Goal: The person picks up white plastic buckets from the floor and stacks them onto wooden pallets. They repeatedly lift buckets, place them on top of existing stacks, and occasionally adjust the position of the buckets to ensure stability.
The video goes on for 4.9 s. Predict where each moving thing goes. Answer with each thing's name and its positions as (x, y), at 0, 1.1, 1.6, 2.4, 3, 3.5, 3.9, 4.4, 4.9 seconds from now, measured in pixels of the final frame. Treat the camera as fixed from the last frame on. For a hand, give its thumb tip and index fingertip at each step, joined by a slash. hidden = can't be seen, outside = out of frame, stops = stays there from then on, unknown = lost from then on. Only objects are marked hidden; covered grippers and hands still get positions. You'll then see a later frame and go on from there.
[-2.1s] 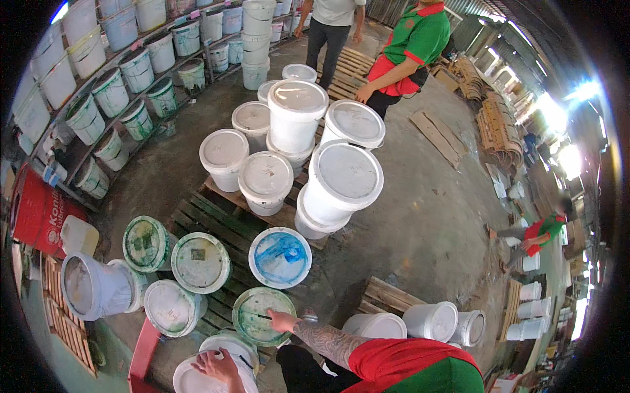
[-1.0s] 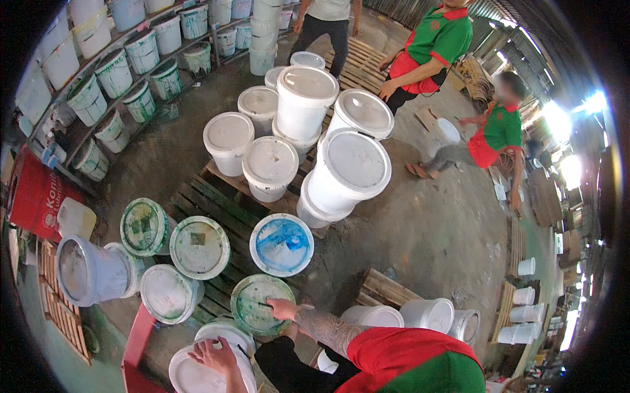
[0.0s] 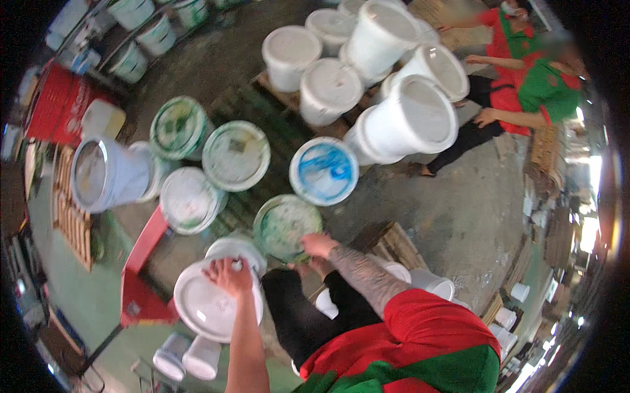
left hand: (239, 260)/(233, 262) (240, 255)/(230, 259) (296, 268)/(286, 267) (389, 198)/(380, 201) (459, 163)/(454, 163) (501, 203)/(499, 202) (508, 235)/(506, 233) (528, 262)/(526, 260) (520, 278)/(519, 276)
right hand: (305, 248)/(304, 246) (373, 260)/(373, 258) (397, 291)/(398, 292) (458, 228)/(454, 229) (436, 269)/(432, 271) (481, 281)/(477, 282) (482, 305)/(477, 305) (489, 310)/(486, 309) (502, 328)/(499, 328)

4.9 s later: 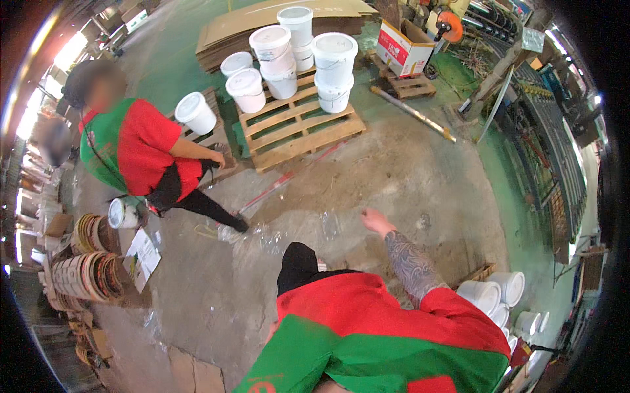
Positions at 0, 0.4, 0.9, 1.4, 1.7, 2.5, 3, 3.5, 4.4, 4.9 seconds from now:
left hand: (281, 315)/(282, 318) (265, 200)/(262, 206) (274, 103)/(274, 109) (289, 96)/(287, 103) (305, 82)/(304, 90) (295, 101)/(297, 108) (309, 120)/(312, 127) (273, 115)/(275, 121) (215, 108)/(218, 112) (210, 115)/(213, 119)
right hand: (361, 219)/(364, 217) (367, 171)/(371, 174) (390, 139)/(394, 144) (360, 54)/(363, 55) (357, 54)/(361, 54) (359, 56)/(364, 57) (324, 50)/(326, 53) (306, 54)/(309, 56) (257, 59)/(261, 61) (260, 58)/(265, 60)

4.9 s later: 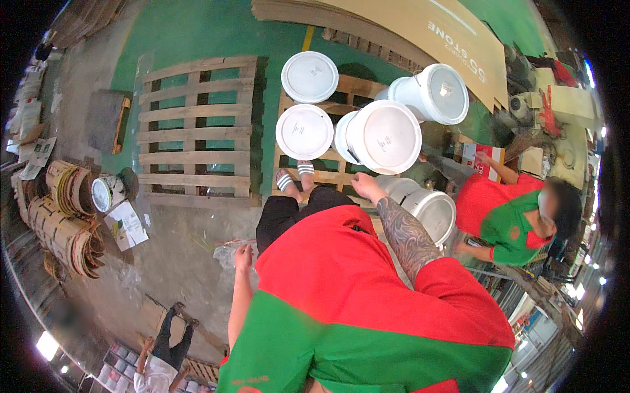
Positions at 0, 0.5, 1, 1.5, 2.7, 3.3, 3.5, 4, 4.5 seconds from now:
left hand: (248, 244)/(250, 245) (238, 218)/(239, 220) (247, 192)/(248, 193) (289, 239)/(286, 240) (312, 252)/(308, 251) (301, 220)/(296, 222) (314, 174)/(306, 177) (341, 119)/(342, 127) (345, 146)/(342, 152)
right hand: (351, 180)/(355, 180) (349, 186)/(352, 183) (388, 236)/(390, 235) (422, 221)/(426, 215) (418, 225)/(419, 217) (419, 226)/(421, 221) (416, 235)/(418, 230) (402, 242)/(404, 238) (389, 199)/(394, 188)

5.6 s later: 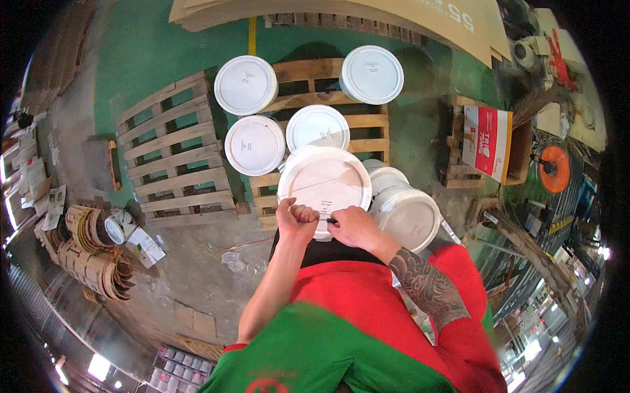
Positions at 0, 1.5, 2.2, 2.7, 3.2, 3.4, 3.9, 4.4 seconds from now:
white plastic bucket with brown-stained lid: (325, 189) (294, 189) (235, 169) (248, 180) (235, 176) (218, 173) (226, 160) (228, 164)
left hand: (293, 198)/(291, 215) (280, 205)/(280, 221) (231, 195)/(233, 206) (244, 201)/(246, 211) (223, 191)/(227, 203) (204, 192)/(209, 203) (215, 203)/(221, 208) (264, 268)/(265, 266)
right hand: (332, 226)/(339, 225) (314, 229)/(324, 228) (260, 207)/(269, 201) (271, 215)/(280, 210) (247, 201)/(256, 196) (226, 196)/(235, 190) (245, 200)/(249, 192) (290, 202)/(277, 201)

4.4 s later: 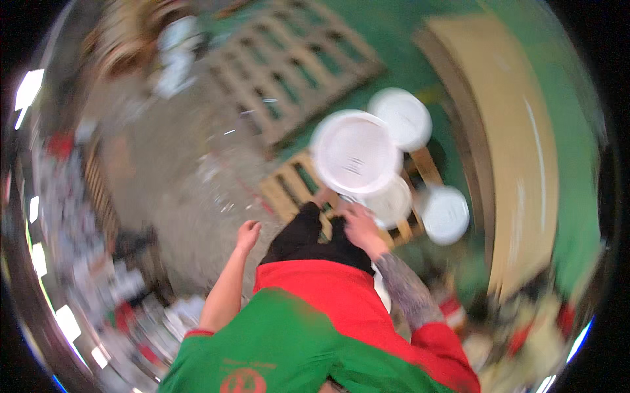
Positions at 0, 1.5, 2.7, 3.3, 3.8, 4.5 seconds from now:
left hand: (261, 223)/(260, 222) (274, 296)/(281, 294) (193, 275)/(198, 274) (149, 271)/(155, 271) (147, 269)/(149, 268) (135, 255)/(139, 255)
right hand: (350, 224)/(345, 212) (259, 193)/(263, 187) (155, 209)/(157, 204) (148, 209)/(151, 206) (121, 212)/(123, 208) (111, 207)/(113, 205)

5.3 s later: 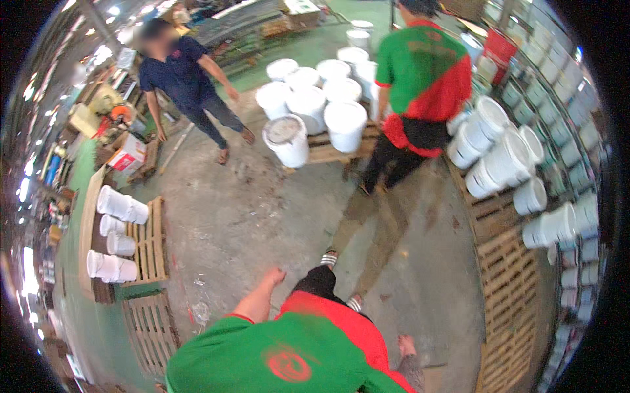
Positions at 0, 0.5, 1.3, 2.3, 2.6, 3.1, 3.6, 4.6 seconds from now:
left hand: (287, 273)/(282, 278) (269, 255)/(269, 263) (257, 216)/(258, 221) (257, 165)/(259, 169) (257, 156)/(256, 162) (260, 144)/(260, 149) (252, 157)/(252, 160) (256, 155)/(256, 160)
right hand: (397, 336)/(397, 337) (385, 255)/(387, 256) (375, 211)/(378, 216) (356, 144)/(360, 149) (350, 139)/(355, 145) (350, 139)/(355, 145) (348, 139)/(353, 144) (350, 133)/(354, 138)

